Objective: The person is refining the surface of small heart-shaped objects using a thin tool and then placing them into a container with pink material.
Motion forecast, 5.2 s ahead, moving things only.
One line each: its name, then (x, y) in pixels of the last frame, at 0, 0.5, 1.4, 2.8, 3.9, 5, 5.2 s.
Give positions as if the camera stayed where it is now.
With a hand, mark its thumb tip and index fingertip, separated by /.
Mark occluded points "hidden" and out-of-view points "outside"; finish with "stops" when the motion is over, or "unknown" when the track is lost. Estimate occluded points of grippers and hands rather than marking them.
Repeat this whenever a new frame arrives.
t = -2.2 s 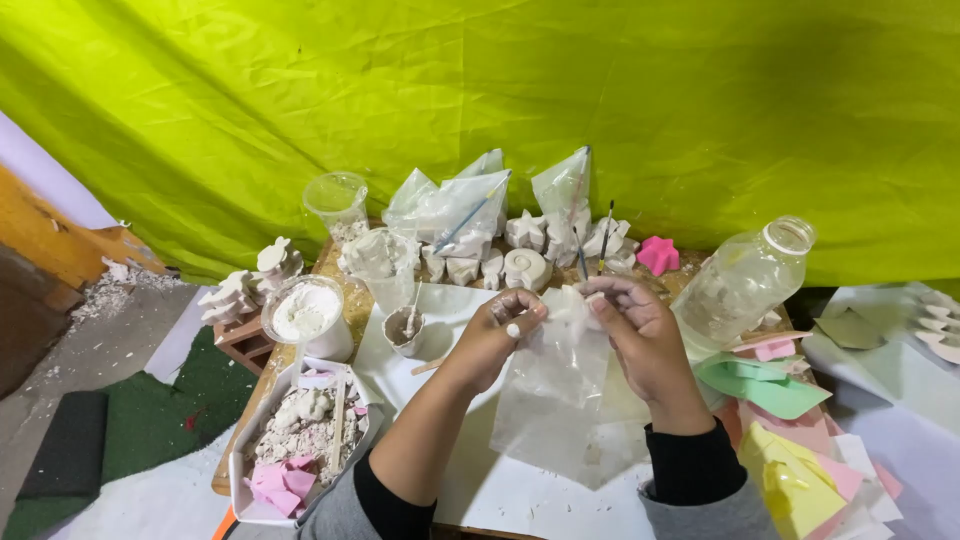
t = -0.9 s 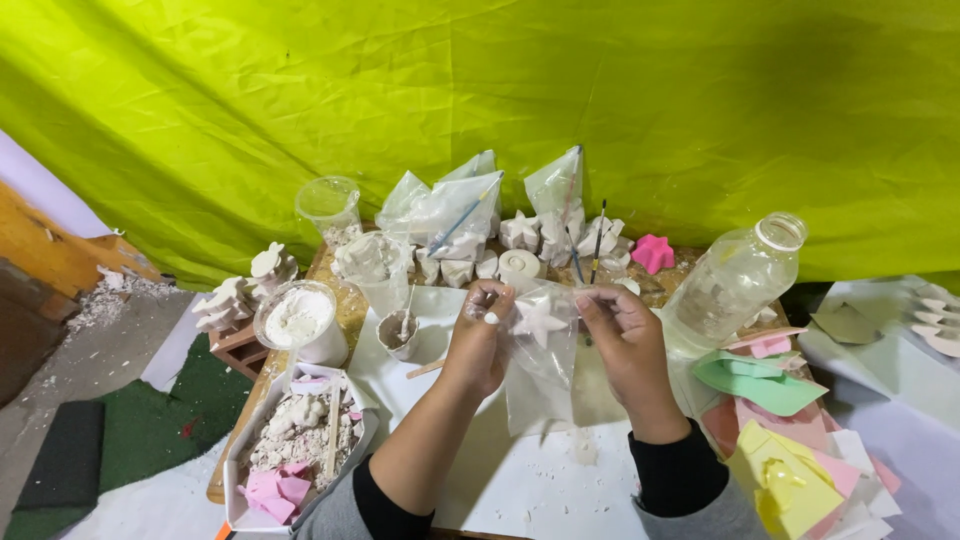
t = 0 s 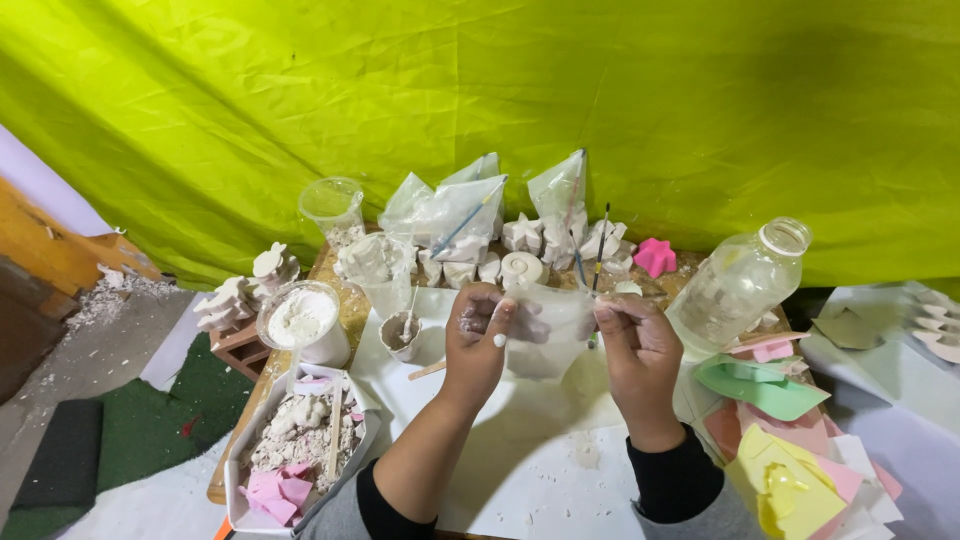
clear plastic bag: (549, 330) (547, 329) (551, 331) (533, 330) (528, 324) (538, 328) (535, 328)
blue paintbrush: (578, 261) (578, 261) (676, 287) hidden (510, 311) (534, 318) (528, 321)
small green paint pot: (591, 342) (591, 342) (591, 342) hidden (589, 338) (564, 307) (548, 319)
left hand: (523, 297)/(518, 300) (523, 302)/(519, 298) (540, 314)/(535, 308) (514, 291)/(510, 291) (491, 279)/(496, 277) (517, 292)/(518, 285) (515, 290)/(518, 286)
right hand: (599, 311)/(600, 307) (598, 295)/(572, 271) (691, 289)/(703, 295) (538, 334)/(536, 318) (578, 344)/(603, 340) (570, 314)/(569, 299) (558, 326)/(548, 311)

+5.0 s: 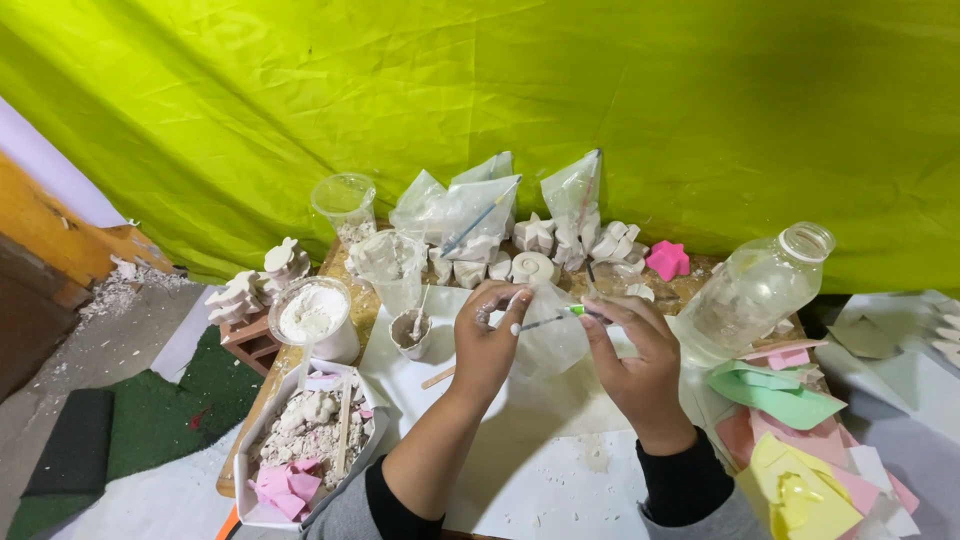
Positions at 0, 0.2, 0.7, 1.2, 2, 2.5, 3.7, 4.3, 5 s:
clear plastic bag: (549, 330) (547, 330) (548, 334) (559, 345) (558, 343) (553, 343) (545, 352) (543, 363) (548, 370)
blue paintbrush: (546, 320) (539, 322) (549, 333) (556, 340) (560, 335) (551, 346) (545, 343) (549, 351) (548, 351)
small green paint pot: (578, 309) (561, 321) (560, 345) (559, 369) (560, 361) (558, 368) (552, 367) (547, 382) (553, 378)
left hand: (529, 293)/(530, 286) (527, 291)/(530, 286) (529, 292)/(533, 290) (537, 299)/(539, 296) (557, 318)/(536, 317) (529, 299)/(514, 302) (532, 291)/(521, 329) (537, 320)/(537, 316) (561, 340)/(553, 332)
right hand: (583, 317)/(583, 301) (571, 328)/(561, 313) (567, 334)/(554, 328) (591, 324)/(598, 309) (595, 316)/(595, 301) (586, 315)/(583, 306) (571, 323)/(560, 312) (551, 351)/(537, 331) (558, 344)/(552, 337)

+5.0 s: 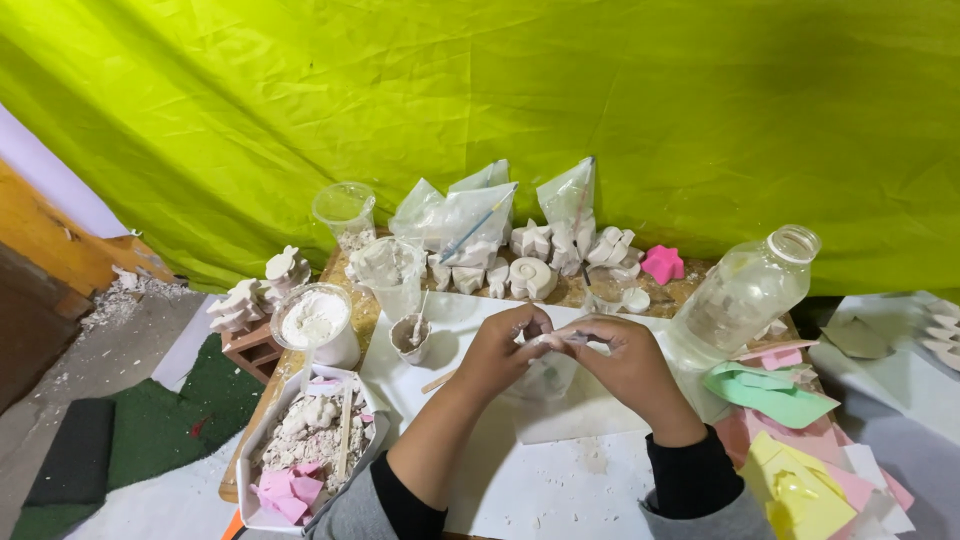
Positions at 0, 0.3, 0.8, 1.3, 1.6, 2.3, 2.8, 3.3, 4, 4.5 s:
clear plastic bag: (545, 370) (545, 368) (559, 345) (561, 357) (543, 322) (533, 303) (504, 290) (451, 261) (452, 253) (448, 253)
blue paintbrush: (545, 352) (545, 353) (547, 332) (547, 338) (531, 309) (523, 297) (497, 283) (445, 251) (444, 246) (440, 244)
small green paint pot: (550, 380) hidden hidden hidden hidden hidden hidden hidden (455, 276) (451, 275)
left hand: (557, 341)/(549, 334) (550, 325)/(548, 322) (568, 378)/(569, 342) (563, 354)/(559, 342) (542, 320)/(535, 304) (542, 299)/(520, 285) (525, 305)/(499, 278) (542, 325)/(542, 321) (473, 299)/(475, 300) (476, 297)/(471, 296)
right hand: (554, 344)/(548, 338) (553, 353)/(551, 316) (575, 327)/(572, 323) (556, 335)/(563, 336) (550, 337)/(564, 305) (533, 341)/(549, 304) (519, 306)/(511, 316) (459, 280)/(476, 258) (490, 294)/(499, 265) (492, 299)/(497, 265)

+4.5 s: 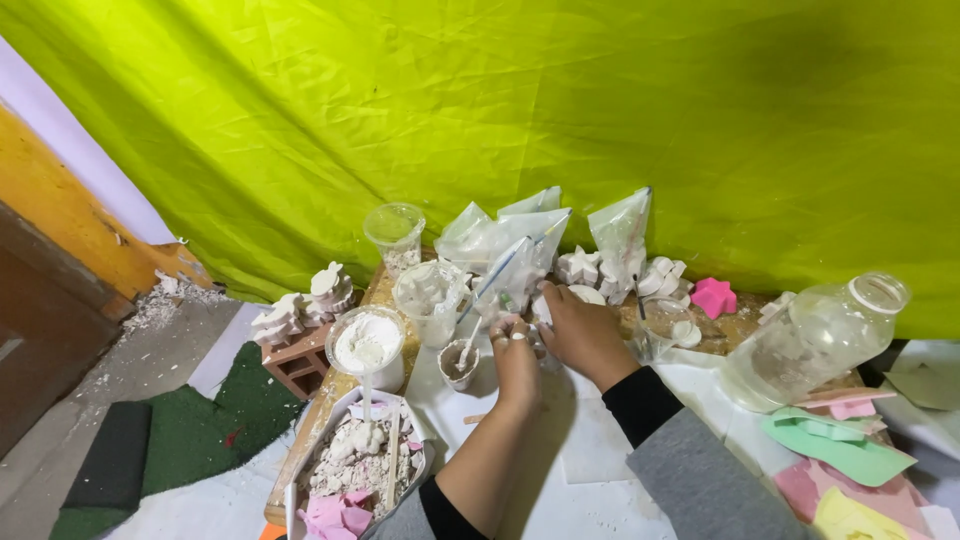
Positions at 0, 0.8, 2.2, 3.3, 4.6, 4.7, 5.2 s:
clear plastic bag: (507, 280) (505, 280) (530, 293) stops
blue paintbrush: (499, 272) (497, 272) (518, 279) stops
clear plastic bag: (595, 455) (595, 455) (656, 371) (661, 361) (643, 409) (643, 410) (657, 425)
rounded white plaster figure: (542, 307) (541, 314) (729, 386) (765, 390) (704, 397) (705, 396) (710, 370)
left hand: (527, 324)/(520, 322) (514, 317)/(506, 313) (620, 367)/(618, 351) (568, 320)/(570, 316) (627, 367)/(617, 345) (627, 369)/(623, 351) (631, 376)/(639, 375)
right hand: (542, 327)/(548, 291) (540, 331)/(540, 288) (721, 354)/(713, 336) (780, 343)/(774, 340) (662, 375)/(662, 375) (662, 377)/(663, 374) (721, 365)/(708, 325)

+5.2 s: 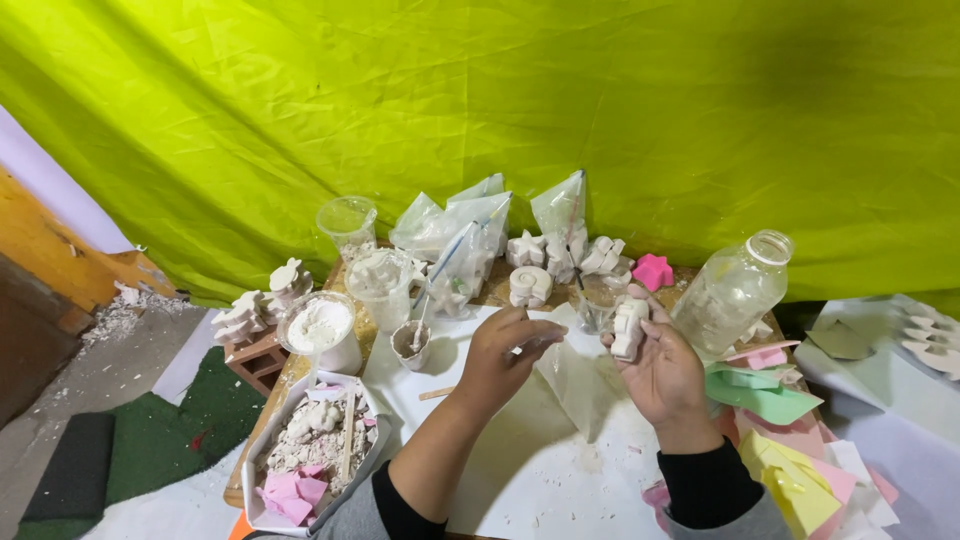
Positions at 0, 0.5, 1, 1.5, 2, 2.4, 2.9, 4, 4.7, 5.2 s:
clear plastic bag: (571, 375) (578, 379) (549, 417) (561, 430) (522, 442) (542, 439) (575, 425) (588, 381) (567, 380) (557, 379)
rounded white plaster figure: (629, 328) (609, 324) (601, 329) (599, 334) (588, 335) (580, 337) (569, 339) (567, 354) (557, 394) (573, 363)
left hand: (555, 337)/(560, 334) (574, 362)/(581, 360) (568, 349)/(565, 340) (570, 363)/(567, 355) (568, 367)/(565, 358) (563, 345)/(559, 338) (564, 324)/(573, 308) (561, 322)/(562, 320) (543, 329)/(547, 332) (538, 329)/(540, 325)
right hand: (641, 325)/(631, 291) (615, 338)/(628, 308) (602, 341)/(611, 312) (603, 342)/(613, 308) (576, 366)/(567, 349) (577, 348)/(558, 349) (589, 346)/(578, 333) (593, 332)/(591, 336) (602, 340)/(595, 342) (520, 401)/(536, 373)

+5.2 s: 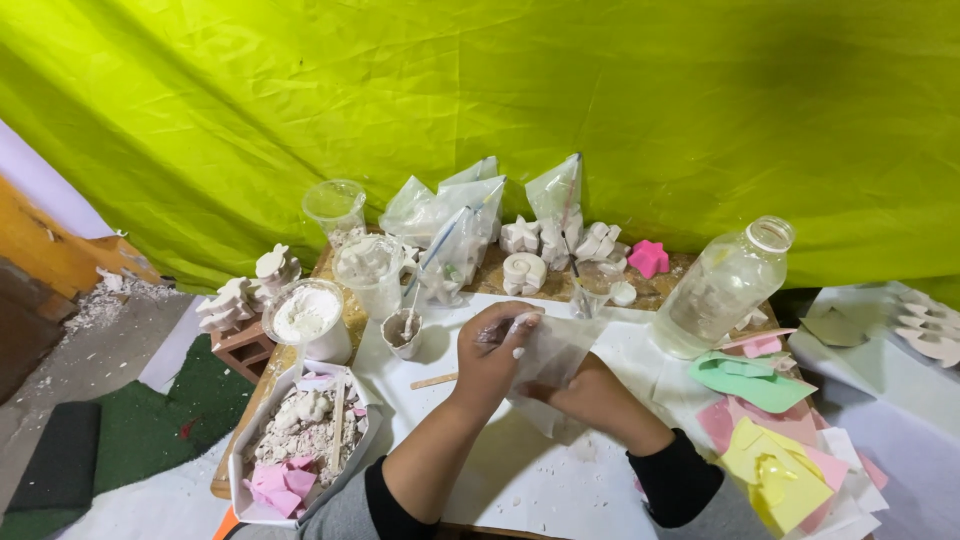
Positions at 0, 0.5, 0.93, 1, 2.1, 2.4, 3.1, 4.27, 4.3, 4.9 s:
clear plastic bag: (552, 368) (634, 296) (617, 309) (620, 307) (581, 279) (563, 276) (529, 283) (552, 340) (553, 340) (552, 349)
rounded white plaster figure: (568, 351) (583, 323) (586, 322) (587, 319) (552, 319) (540, 323) (539, 316) hidden hidden hidden
black paintbrush: (574, 264) (574, 264) (574, 264) (574, 264) hidden hidden hidden hidden hidden (645, 269)
left hand: (533, 317)/(535, 313) (562, 327)/(563, 321) (557, 322)/(551, 319) (554, 320)/(550, 317) (549, 314)/(557, 309) (543, 306)/(550, 310) (558, 322)/(542, 301) (552, 315)/(545, 294) (552, 316)/(543, 292) (548, 320)/(545, 319)
right hand: (515, 390)/(530, 361) (603, 308)/(599, 311) (568, 331)/(577, 311) (573, 337)/(581, 306) (573, 328)/(582, 311) (580, 322)/(591, 304) (607, 313)/(601, 314) (581, 323)/(580, 310) (579, 324)/(578, 313) (639, 287)/(650, 266)

